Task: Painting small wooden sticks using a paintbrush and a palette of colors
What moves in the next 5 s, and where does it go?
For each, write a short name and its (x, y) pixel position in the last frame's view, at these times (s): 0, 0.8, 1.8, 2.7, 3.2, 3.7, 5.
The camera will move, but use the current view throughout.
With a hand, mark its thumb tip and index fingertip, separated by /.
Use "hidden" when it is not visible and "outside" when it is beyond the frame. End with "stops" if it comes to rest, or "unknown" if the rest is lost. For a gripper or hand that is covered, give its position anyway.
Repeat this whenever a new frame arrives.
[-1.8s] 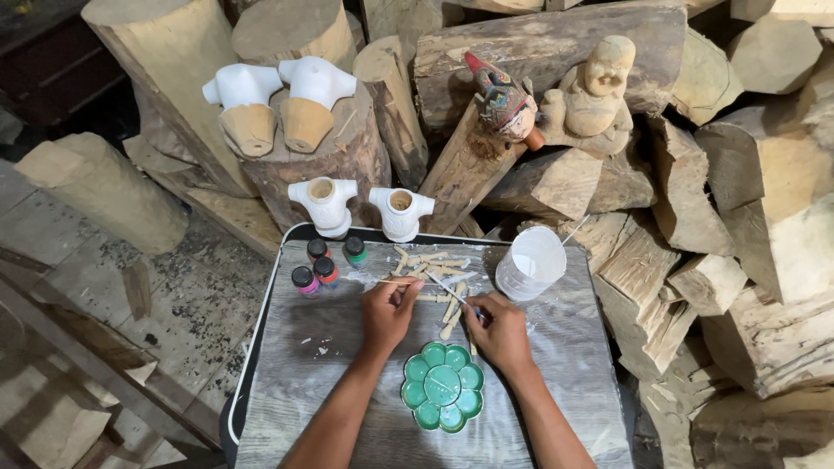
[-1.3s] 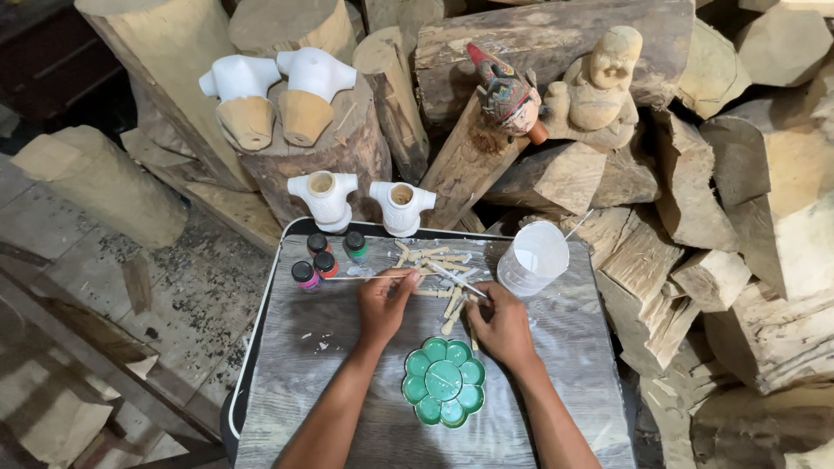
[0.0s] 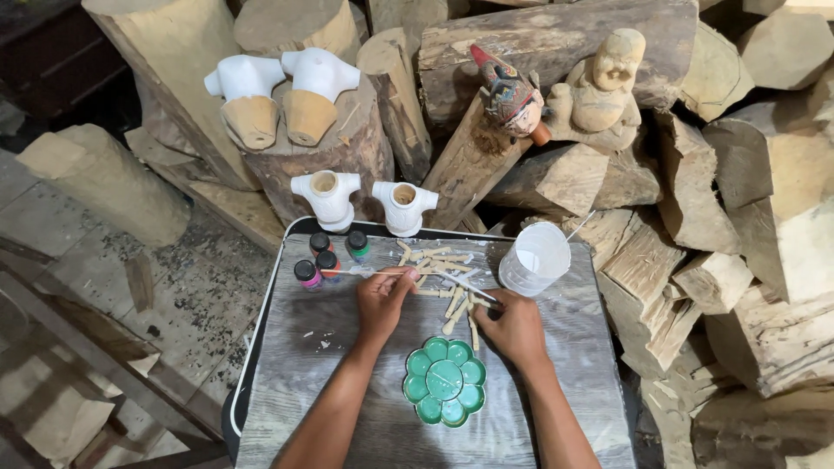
left hand: (414, 273)/(414, 268) (424, 281)/(427, 275) stops
right hand: (478, 308)/(480, 295) (458, 303)/(459, 291) (458, 300)/(458, 288) (459, 299)/(462, 286) (460, 298)/(461, 286) (462, 294)/(460, 285) (466, 295)/(463, 286)

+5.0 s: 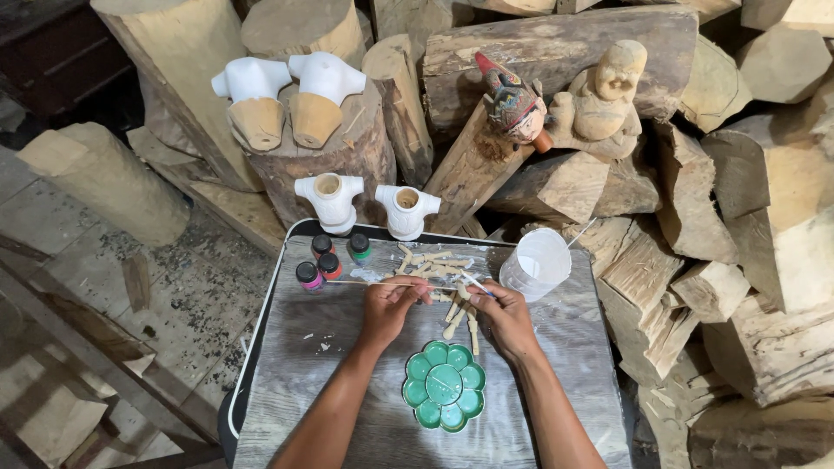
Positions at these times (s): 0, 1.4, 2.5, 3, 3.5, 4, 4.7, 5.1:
thin paintbrush: (482, 288) (465, 293) (471, 284) (479, 273) (531, 277) (570, 261) (560, 260) (568, 255)
right hand: (468, 298)/(464, 289) (465, 303)/(464, 289) (493, 291)/(480, 272) (503, 288)/(494, 275) (554, 293)/(560, 289) (571, 259)/(576, 257) (541, 252)/(555, 259) (571, 248)/(580, 255)

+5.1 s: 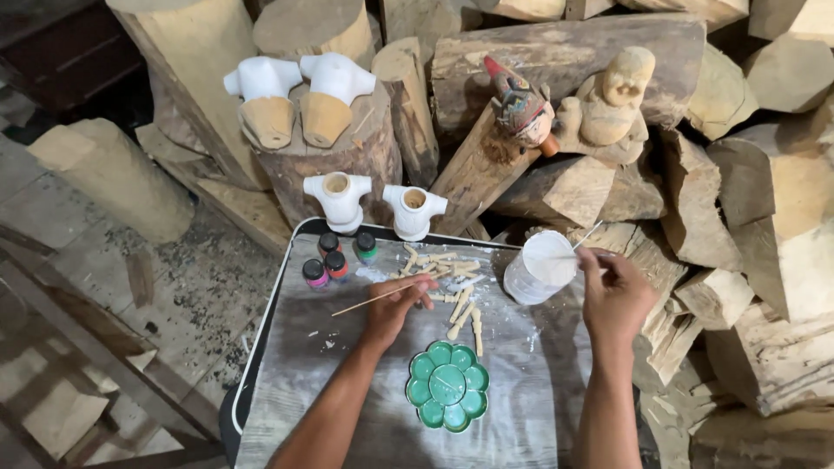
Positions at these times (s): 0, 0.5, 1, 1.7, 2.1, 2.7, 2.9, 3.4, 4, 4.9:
thin paintbrush: (573, 259) (530, 283) (477, 304) (476, 300) (477, 295) (479, 292) (481, 295) (482, 297) (478, 298) (473, 304)
long thin wooden stick with carved puppet arm: (404, 289) (415, 305) (414, 303) (412, 302) (412, 301) (414, 299) stops
right hand: (576, 252)/(585, 259) (554, 312)/(542, 301) (488, 313)/(480, 300) (485, 309)/(476, 298) (488, 304)/(478, 294) (491, 301)/(481, 294) (500, 303)/(486, 297) (496, 303)/(484, 297) (490, 306)/(477, 297) (484, 310)/(474, 302)

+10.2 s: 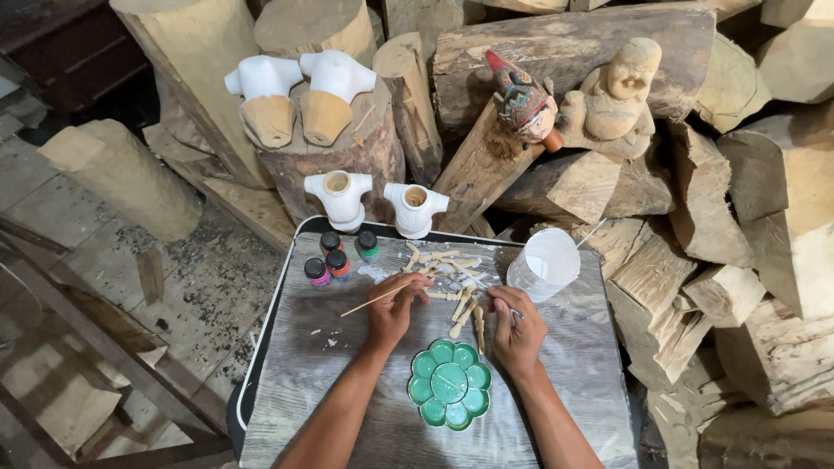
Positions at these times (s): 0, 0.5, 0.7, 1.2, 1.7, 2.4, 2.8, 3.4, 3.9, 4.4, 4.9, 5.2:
right hand: (502, 298)/(489, 292) (505, 295)/(491, 290) (506, 296)/(490, 296) (508, 296)/(492, 296) (519, 300)/(501, 298) (516, 297)/(500, 296) (517, 297)/(501, 295) (510, 294)/(494, 294) (505, 295)/(489, 294) (500, 295)/(485, 292) (503, 299)/(489, 295) (507, 300)/(492, 296)

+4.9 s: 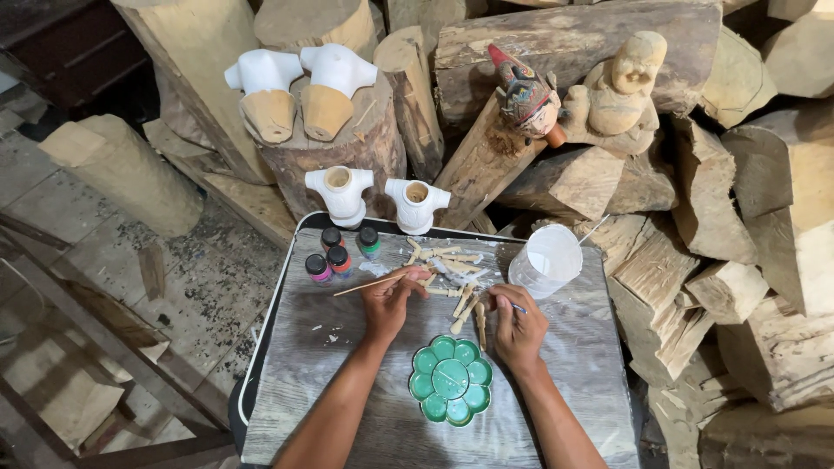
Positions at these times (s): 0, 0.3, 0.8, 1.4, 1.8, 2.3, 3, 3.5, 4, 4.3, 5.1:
thin paintbrush: (489, 292) (490, 294) (503, 290) (510, 286) (512, 287) (512, 287) (585, 268) (566, 260) (596, 270) (550, 291) (517, 296)
long thin wooden stick with carved puppet arm: (401, 275) (397, 273) (417, 281) (431, 291) (434, 285) (433, 284) (439, 274) stops
left hand: (414, 273)/(422, 266) (408, 269)/(420, 266) (425, 277)/(434, 270) (432, 282)/(450, 279) (440, 291)/(449, 280) (439, 286)/(438, 271) (443, 288)/(441, 272) (439, 284)/(443, 277) (428, 283)/(433, 276) (428, 282)/(432, 275) (432, 287)/(438, 281)
right hand: (505, 295)/(490, 291) (508, 296)/(493, 293) (520, 297)/(504, 292) (533, 294)/(515, 289) (533, 299)/(518, 293) (536, 298)/(519, 292) (603, 266)/(594, 270) (556, 247)/(565, 265) (635, 274)/(610, 274) (591, 299)/(569, 297) (552, 302)/(530, 302)

